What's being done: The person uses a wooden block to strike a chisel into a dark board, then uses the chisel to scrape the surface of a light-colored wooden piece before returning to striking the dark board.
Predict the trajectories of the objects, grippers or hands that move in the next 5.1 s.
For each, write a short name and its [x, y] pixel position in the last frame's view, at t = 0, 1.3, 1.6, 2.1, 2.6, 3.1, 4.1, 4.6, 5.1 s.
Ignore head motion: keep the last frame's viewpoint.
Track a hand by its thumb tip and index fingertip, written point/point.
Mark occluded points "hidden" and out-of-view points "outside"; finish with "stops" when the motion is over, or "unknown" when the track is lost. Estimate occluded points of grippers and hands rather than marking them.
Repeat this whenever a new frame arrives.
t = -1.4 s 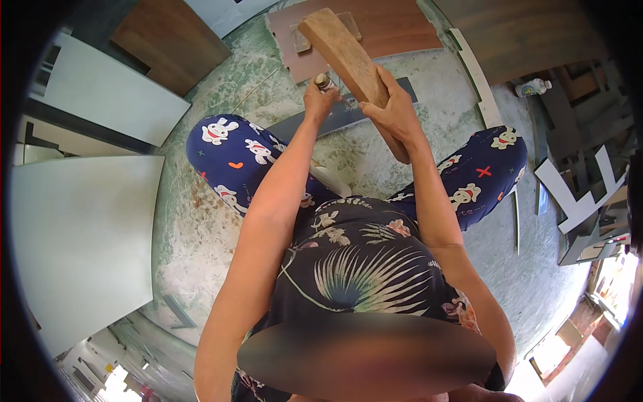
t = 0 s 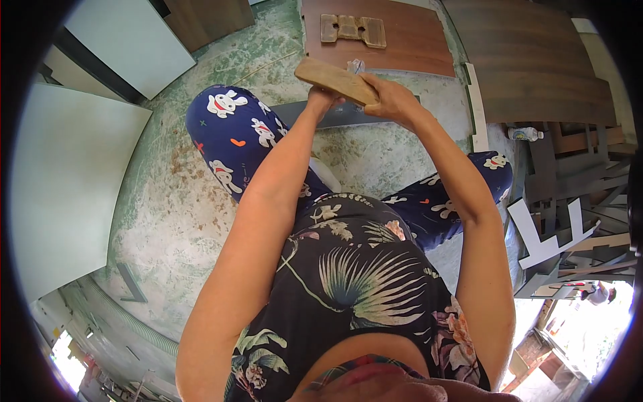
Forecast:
long wooden block: [347, 86] [427, 97] [438, 120] [432, 133] [422, 109] [427, 99] [401, 111] [419, 101] [422, 97]
wood-handled chisel: [330, 98] [348, 87] [350, 87] [354, 84] [358, 86] [357, 87] [370, 90] [360, 82] [356, 79]
left hand: [344, 86]/[340, 82] [355, 89]/[349, 83] [358, 92]/[349, 82] [360, 89]/[353, 78] [364, 88]/[355, 75] [366, 89]/[357, 77] [379, 98]/[377, 84] [373, 84]/[360, 74] [368, 83]/[357, 77]
right hand: [368, 108]/[361, 76] [421, 103]/[435, 85] [428, 121]/[450, 114] [425, 139]/[433, 134] [415, 108]/[429, 96] [419, 100]/[435, 83] [397, 129]/[416, 100] [413, 116]/[436, 91] [414, 115]/[436, 90]

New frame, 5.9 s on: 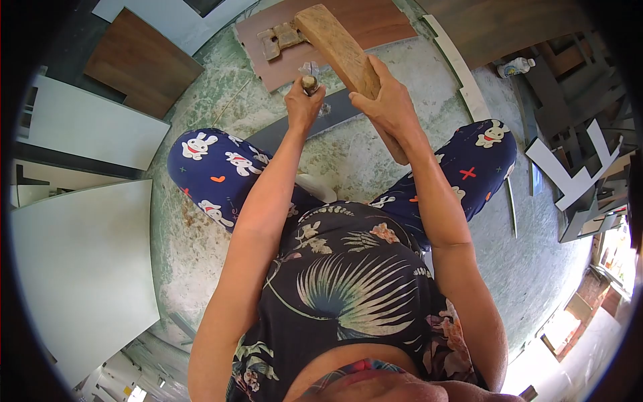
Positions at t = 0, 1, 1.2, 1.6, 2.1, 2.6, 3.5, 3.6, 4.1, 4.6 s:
long wooden block: [356, 75] [336, 76] [332, 79] [328, 90] [338, 91] [335, 84] [341, 85] [343, 81] [337, 87] [354, 81]
wood-handled chisel: [311, 88] [317, 93] [316, 93] [307, 90] [296, 86] [308, 88] [293, 83] [296, 82] [311, 86] [331, 89]
left hand: [323, 87]/[313, 84] [328, 92]/[319, 83] [328, 91]/[319, 81] [325, 89]/[319, 83] [311, 79]/[302, 80] [323, 84]/[310, 81] [308, 77]/[295, 77] [311, 78]/[298, 77] [322, 87]/[313, 79] [334, 110]/[331, 96]
right hand: [354, 97]/[373, 58] [345, 106]/[353, 61] [344, 110]/[349, 64] [341, 119]/[343, 76] [344, 112]/[353, 70] [342, 111]/[350, 67] [343, 106]/[354, 67] [345, 104]/[357, 64] [341, 112]/[351, 72] [347, 90]/[357, 65]

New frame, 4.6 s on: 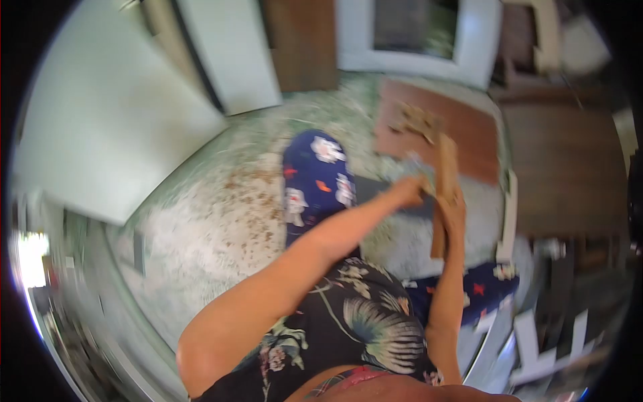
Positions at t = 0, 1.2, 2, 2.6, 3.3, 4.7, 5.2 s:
long wooden block: [445, 193] [432, 202] [429, 215] [429, 215] [423, 211] [426, 206] [426, 206]
wood-handled chisel: [426, 187] [410, 211] [411, 216] [413, 215] [412, 216] [414, 187] [412, 186]
left hand: [418, 203]/[422, 191] [403, 218]/[407, 210] [404, 225]/[408, 214] [406, 223]/[409, 213] [407, 227]/[411, 214] [409, 187]/[406, 171] unknown
right hand: [437, 196]/[453, 183] [432, 185]/[425, 191] [425, 195]/[421, 198] [421, 194]/[420, 196] [417, 187]/[420, 190] [408, 199]/[409, 179] [405, 191]/[407, 183]

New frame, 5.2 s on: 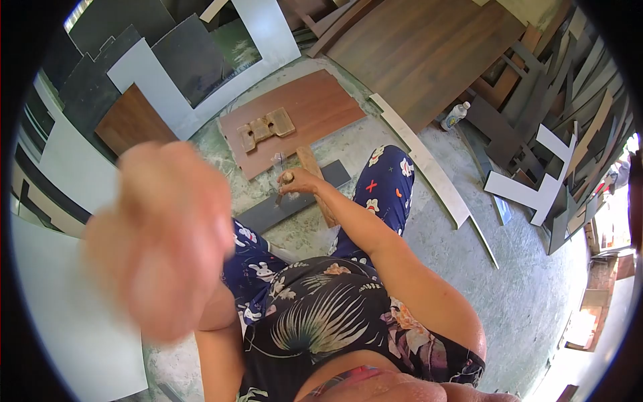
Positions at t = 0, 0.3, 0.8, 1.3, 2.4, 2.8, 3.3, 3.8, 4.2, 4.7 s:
wood-handled chisel: [284, 185] [284, 184] [284, 183] [285, 184] [419, 153] [409, 159] [410, 161] [400, 166] [398, 164] [364, 144]
left hand: [148, 295]/[180, 280] outside outside [141, 374]/[108, 309] [212, 204]/[199, 202] [209, 203]/[199, 203] [204, 203]/[204, 203] [210, 205]/[195, 208] [212, 205]/[198, 206] [247, 205]/[240, 188]
right hand: [281, 193]/[280, 185] [280, 193]/[279, 184] [280, 193]/[279, 184] [281, 193]/[281, 184] [410, 163]/[408, 152] [409, 165]/[404, 150] [411, 172]/[404, 150] [409, 168]/[398, 154] [407, 164]/[398, 152] [356, 161]/[351, 149]

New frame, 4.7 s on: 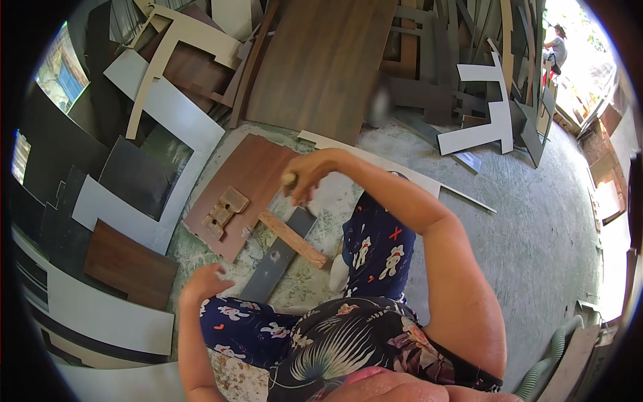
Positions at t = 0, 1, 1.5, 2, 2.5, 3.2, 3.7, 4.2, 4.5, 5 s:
long wooden block: [293, 239] [292, 238] [291, 227] [304, 212] [314, 211] [324, 210] [312, 188] [291, 182] [308, 182] [320, 175]
wood-handled chisel: [294, 187] [224, 283] [225, 324] [236, 316] [235, 306] [254, 279] [244, 230] [247, 210] [254, 203] [266, 204]
dark grey narrow board: [276, 257] [276, 257] [276, 257] [271, 261] [279, 254] [302, 240] [296, 238] stops
left hand: [231, 285]/[220, 274] [230, 283]/[225, 287] [229, 319]/[227, 322] [242, 312]/[241, 316] [242, 301]/[238, 302] [260, 277]/[255, 280] [250, 220]/[248, 225] [249, 201]/[247, 208] [260, 202]/[255, 204] [271, 202]/[267, 202]
right hand: [294, 206]/[289, 197] [294, 247]/[304, 226] [297, 235]/[302, 224] [304, 204]/[318, 207] [312, 203]/[321, 209] [319, 204]/[325, 214] [309, 185]/[310, 189] [283, 182]/[285, 188] [298, 181]/[303, 184] [315, 169]/[315, 176]

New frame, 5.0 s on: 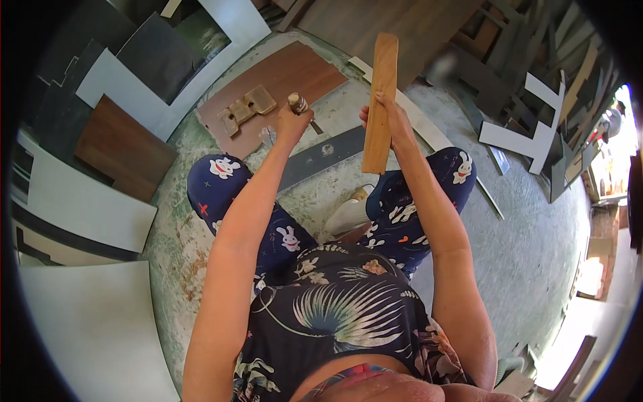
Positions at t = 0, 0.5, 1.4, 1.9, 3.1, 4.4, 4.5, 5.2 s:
long wooden block: [381, 103] [376, 110] [384, 107] [370, 107] [306, 133] [303, 138] [301, 134] [319, 114]
wood-handled chisel: [303, 112] [313, 126] [319, 133] [318, 134] [301, 149] [299, 155] [295, 153] [299, 145]
left hand: [310, 111]/[304, 110] [320, 132]/[316, 124] [325, 138]/[322, 131] [324, 138]/[323, 131] [311, 143]/[308, 140] [297, 144]/[296, 144] [297, 144]/[296, 144] [300, 139]/[298, 140]
right hand: [379, 93]/[372, 101] [379, 109]/[373, 108] [386, 112]/[385, 104] [370, 122]/[376, 105] [330, 144]/[314, 118] [323, 148]/[310, 125] [323, 144]/[310, 120] [332, 124]/[324, 96]

